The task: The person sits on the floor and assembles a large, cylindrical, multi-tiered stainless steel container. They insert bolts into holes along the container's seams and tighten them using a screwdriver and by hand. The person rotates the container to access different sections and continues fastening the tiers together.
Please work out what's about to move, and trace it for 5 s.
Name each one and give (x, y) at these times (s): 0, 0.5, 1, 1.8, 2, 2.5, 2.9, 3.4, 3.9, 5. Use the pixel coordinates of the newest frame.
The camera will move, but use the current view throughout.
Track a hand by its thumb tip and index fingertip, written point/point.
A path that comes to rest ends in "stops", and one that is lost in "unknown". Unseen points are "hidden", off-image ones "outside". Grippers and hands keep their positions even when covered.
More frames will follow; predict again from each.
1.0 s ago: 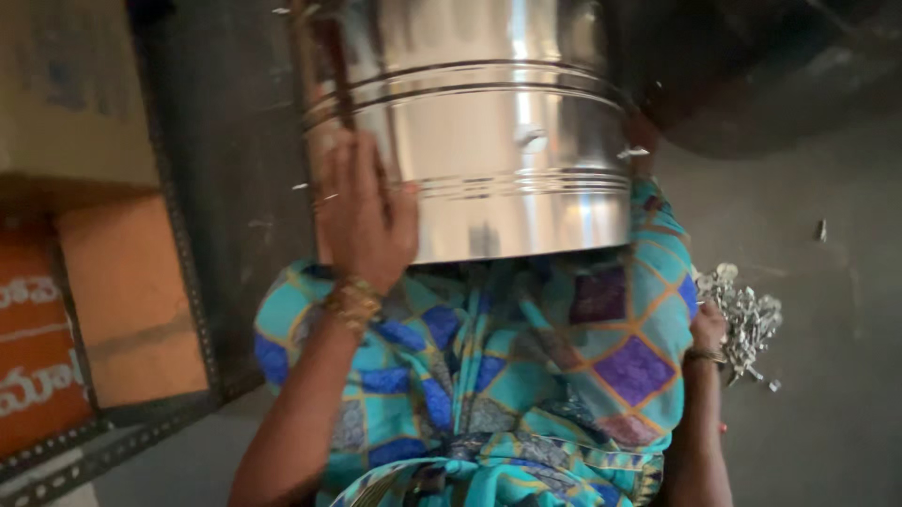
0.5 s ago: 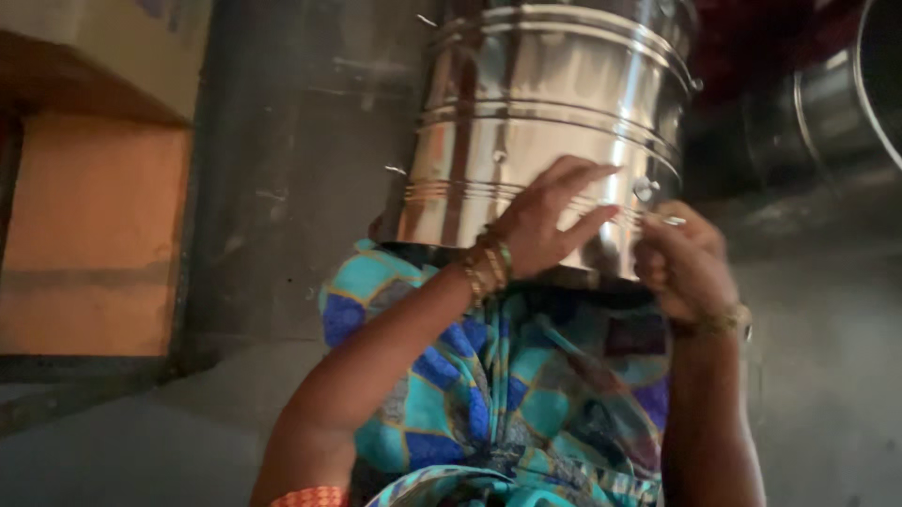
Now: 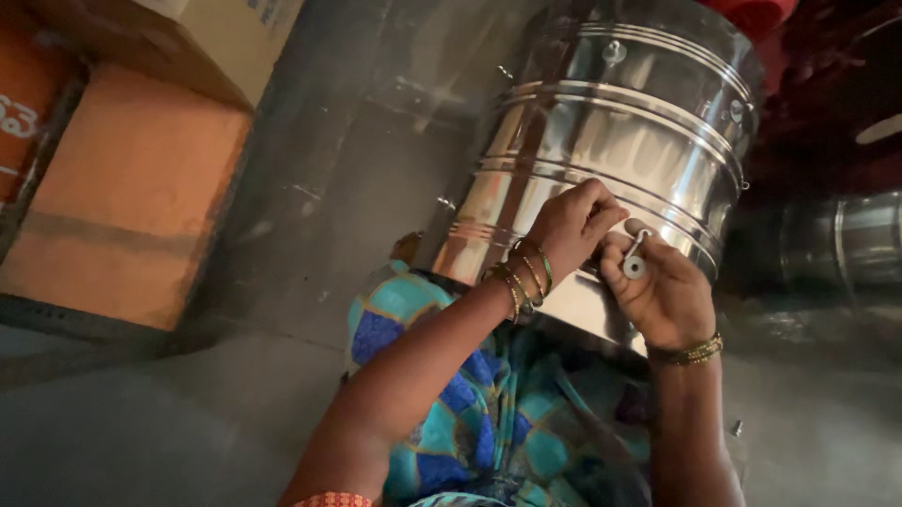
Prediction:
large stainless steel container: (599, 166) (619, 159) (618, 164) (618, 164) (618, 164) (618, 164) (610, 154) (597, 151) (581, 145) (591, 140)
small metal eye bolt: (638, 241) (688, 221) (687, 226) (649, 227) (647, 227) (644, 217) (584, 192) (573, 188) hidden hidden
round metal washer: (634, 266) (671, 244) (657, 234) (634, 219) (633, 218) (637, 218) (577, 197) (567, 196) hidden hidden
left hand: (625, 212)/(608, 211) (651, 241)/(650, 230) (656, 239)/(653, 229) (633, 215)/(615, 227) (631, 214)/(613, 225) (607, 166)/(598, 174) (498, 139)/(504, 115) (520, 131)/(524, 109) (529, 130)/(536, 116) (583, 180)/(573, 164)
right hand: (655, 234)/(631, 227) (711, 221)/(694, 202) (708, 232)/(692, 215) (658, 237)/(663, 223) (654, 236)/(658, 226) (652, 227)/(656, 211) (590, 197)/(588, 181) (577, 187)/(573, 179) (568, 191)/(569, 183) (576, 175)/(569, 161)

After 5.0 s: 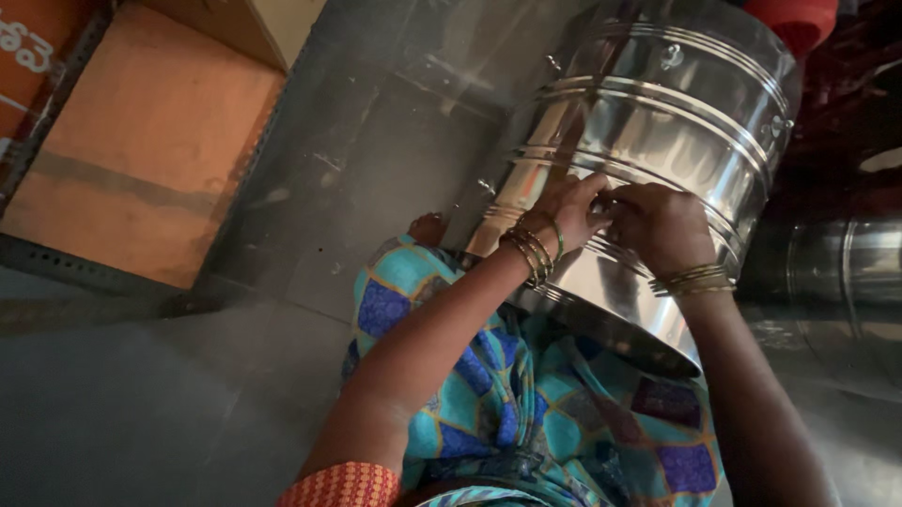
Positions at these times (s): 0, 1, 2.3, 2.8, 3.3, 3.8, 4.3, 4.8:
large stainless steel container: (637, 176) (635, 184) (643, 208) (636, 229) (635, 228) (630, 235) (629, 239) (628, 242)
left hand: (614, 213)/(605, 195) (612, 230)/(601, 206) (657, 301)/(642, 274) (647, 318)/(641, 291) (651, 302)/(646, 276) (650, 297)/(646, 280) (640, 298)/(643, 279) (647, 306)/(638, 289)
right hand: (614, 207)/(609, 193) (617, 220)/(601, 214) (667, 303)/(671, 311) (659, 325)/(653, 313) (671, 304)/(681, 305) (650, 298)/(659, 294) (649, 319)/(647, 298) (688, 276)/(664, 256)

